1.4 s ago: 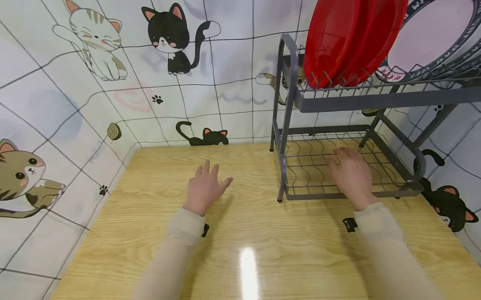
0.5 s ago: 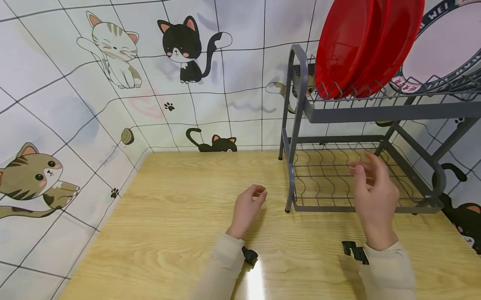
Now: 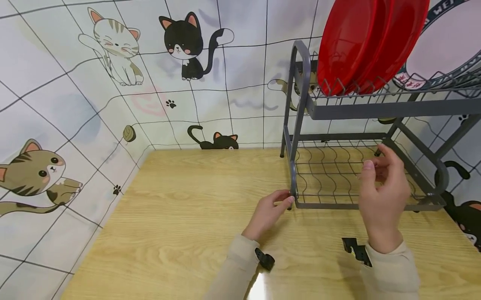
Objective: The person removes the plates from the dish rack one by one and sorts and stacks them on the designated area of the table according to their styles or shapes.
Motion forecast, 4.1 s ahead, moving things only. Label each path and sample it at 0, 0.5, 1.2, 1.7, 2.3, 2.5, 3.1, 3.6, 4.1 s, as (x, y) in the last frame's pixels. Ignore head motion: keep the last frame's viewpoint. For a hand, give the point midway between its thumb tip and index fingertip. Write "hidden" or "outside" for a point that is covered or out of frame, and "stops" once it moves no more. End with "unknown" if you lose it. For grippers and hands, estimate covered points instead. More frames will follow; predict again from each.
red plate: (345, 37) (345, 37) (345, 37) (345, 37) (345, 37) (344, 38) (341, 40) (356, 36) (393, 35)
right hand: (378, 154) (397, 133) (391, 52) (375, 33) (373, 31) (370, 41) (366, 49) (382, 37) (410, 51)

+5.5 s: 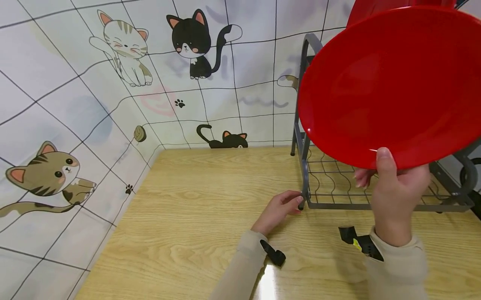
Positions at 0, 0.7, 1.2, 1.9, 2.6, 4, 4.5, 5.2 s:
red plate: (398, 88) (348, 113) (318, 127) (308, 133) (287, 150) (276, 157) (271, 161) (267, 163)
left hand: (305, 197) (301, 195) (273, 185) (240, 165) (243, 166) (247, 180) (243, 180) (239, 178)
right hand: (388, 149) (357, 161) (341, 162) (335, 165) (324, 169) (314, 165) (307, 163) (303, 163)

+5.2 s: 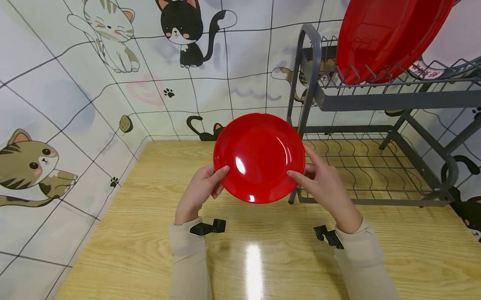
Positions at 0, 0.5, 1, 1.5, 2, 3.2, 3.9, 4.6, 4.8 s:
red plate: (259, 158) (256, 156) (248, 147) (246, 146) (250, 150) (255, 160) (261, 166) stops
left hand: (231, 174) (229, 174) (229, 168) (233, 166) (239, 169) (247, 179) (250, 181) stops
right hand: (296, 159) (310, 151) (347, 139) (373, 133) (396, 111) (418, 23) (401, 33) (404, 30) (408, 28)

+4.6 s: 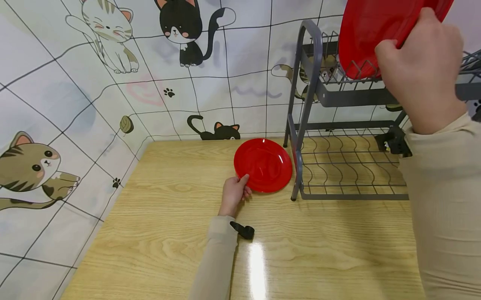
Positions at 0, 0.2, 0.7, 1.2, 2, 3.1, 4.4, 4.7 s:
red plate: (377, 21) (380, 19) (386, 19) (391, 15) (402, 12) (413, 8) (393, 43) (386, 66)
left hand: (252, 180) (252, 180) (252, 180) (250, 179) (247, 175) (245, 176) (243, 175) (240, 175)
right hand: (406, 23) (410, 22) (411, 17) (413, 12) (423, 13) (428, 27) (385, 95) (375, 118)

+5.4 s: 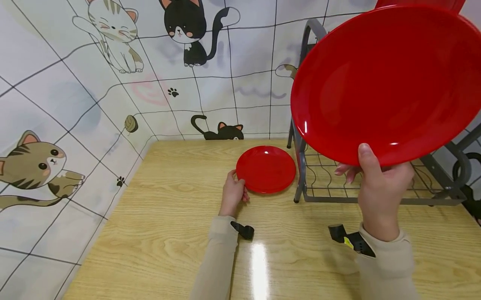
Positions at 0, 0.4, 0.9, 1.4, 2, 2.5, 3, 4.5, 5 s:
red plate: (388, 86) (377, 92) (341, 104) (322, 116) (305, 133) (299, 146) (294, 156) (288, 159) (276, 154)
left hand: (241, 175) (242, 175) (246, 165) (246, 152) (246, 150) (247, 152) (252, 161) (250, 163) (241, 159)
right hand: (375, 140) (365, 143) (349, 148) (347, 152) (342, 155) (340, 153) (336, 152) (334, 150) (360, 140)

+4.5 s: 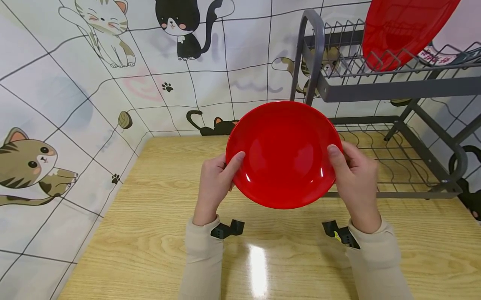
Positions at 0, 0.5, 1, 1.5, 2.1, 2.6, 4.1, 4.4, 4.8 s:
red plate: (284, 155) (272, 150) (259, 139) (250, 136) (252, 142) (254, 147) (258, 161) stops
left hand: (246, 159) (237, 155) (228, 149) (224, 148) (231, 154) (237, 159) (247, 173) stops
right hand: (331, 146) (357, 135) (390, 126) (424, 102) (473, 42) (464, 25) (444, 8) (445, 7) (449, 1)

